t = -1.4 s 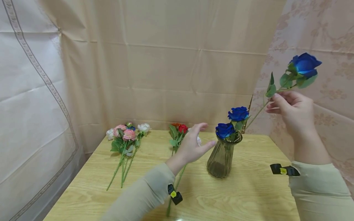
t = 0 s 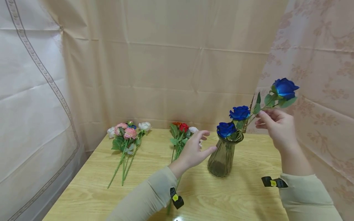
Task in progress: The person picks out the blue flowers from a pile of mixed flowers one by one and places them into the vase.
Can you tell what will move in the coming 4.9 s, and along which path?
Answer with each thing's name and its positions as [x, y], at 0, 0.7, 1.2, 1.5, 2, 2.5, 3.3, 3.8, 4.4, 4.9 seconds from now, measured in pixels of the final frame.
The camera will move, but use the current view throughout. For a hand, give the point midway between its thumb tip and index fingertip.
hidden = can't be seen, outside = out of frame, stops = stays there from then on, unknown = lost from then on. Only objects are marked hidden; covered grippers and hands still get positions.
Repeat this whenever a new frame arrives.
blue rose: [284, 90] [271, 103] [260, 114] [253, 120] [253, 120] [251, 121] [251, 124] stops
left hand: [214, 140] [210, 143] [209, 145] [209, 147] [211, 148] [210, 148] [209, 144] [208, 147] [202, 150] [199, 153]
right hand: [259, 113] [250, 122] [244, 134] [244, 139] [243, 136] [242, 135] [247, 135] [246, 138] [240, 144] [233, 147]

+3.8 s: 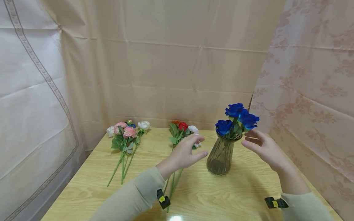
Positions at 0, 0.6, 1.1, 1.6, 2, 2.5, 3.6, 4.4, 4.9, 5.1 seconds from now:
left hand: [207, 146] [201, 149] [198, 151] [193, 152] [188, 152] [176, 147] [152, 128] [130, 129] [125, 141] [124, 148]
right hand: [244, 136] [239, 142] [231, 146] [228, 146] stops

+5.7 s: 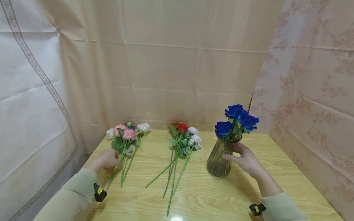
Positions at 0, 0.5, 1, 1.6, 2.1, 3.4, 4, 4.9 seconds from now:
pink flower sprig: [126, 134] [126, 135] [124, 130] [138, 121] [154, 123] [166, 136] stops
left hand: [120, 163] [119, 167] [118, 162] [133, 155] [148, 156] [160, 168] [160, 163] [155, 134]

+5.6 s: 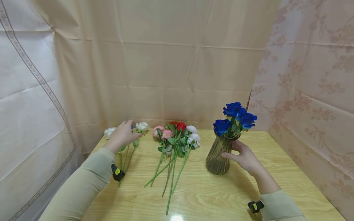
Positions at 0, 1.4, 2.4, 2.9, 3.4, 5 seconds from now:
blue rose with light blue base: [126, 128] [126, 128] [126, 128] [126, 128] [126, 129] [128, 114]
left hand: [138, 127] [127, 144] [126, 157] [126, 158] [126, 157] [127, 145]

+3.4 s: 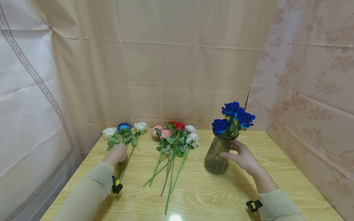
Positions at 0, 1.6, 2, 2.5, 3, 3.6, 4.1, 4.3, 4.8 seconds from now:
blue rose with light blue base: [124, 128] [127, 114] [133, 107] [141, 99] [150, 94] [157, 93] [162, 96] stops
left hand: [124, 157] [126, 145] [135, 141] [145, 138] [155, 139] [164, 143] [170, 147] stops

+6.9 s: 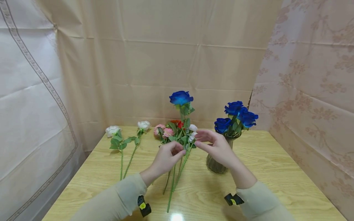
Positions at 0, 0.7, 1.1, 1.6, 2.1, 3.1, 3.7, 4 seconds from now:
blue rose with light blue base: [181, 99] [189, 101] [191, 104] [191, 102] [199, 96] [230, 64] [250, 51] [258, 44]
left hand: [185, 151] [191, 154] [192, 155] [192, 155] [188, 149] [193, 136] [198, 133] [201, 131]
right hand: [196, 138] [192, 137] [192, 139] [193, 138] [199, 133] [226, 108] [243, 97] [250, 92]

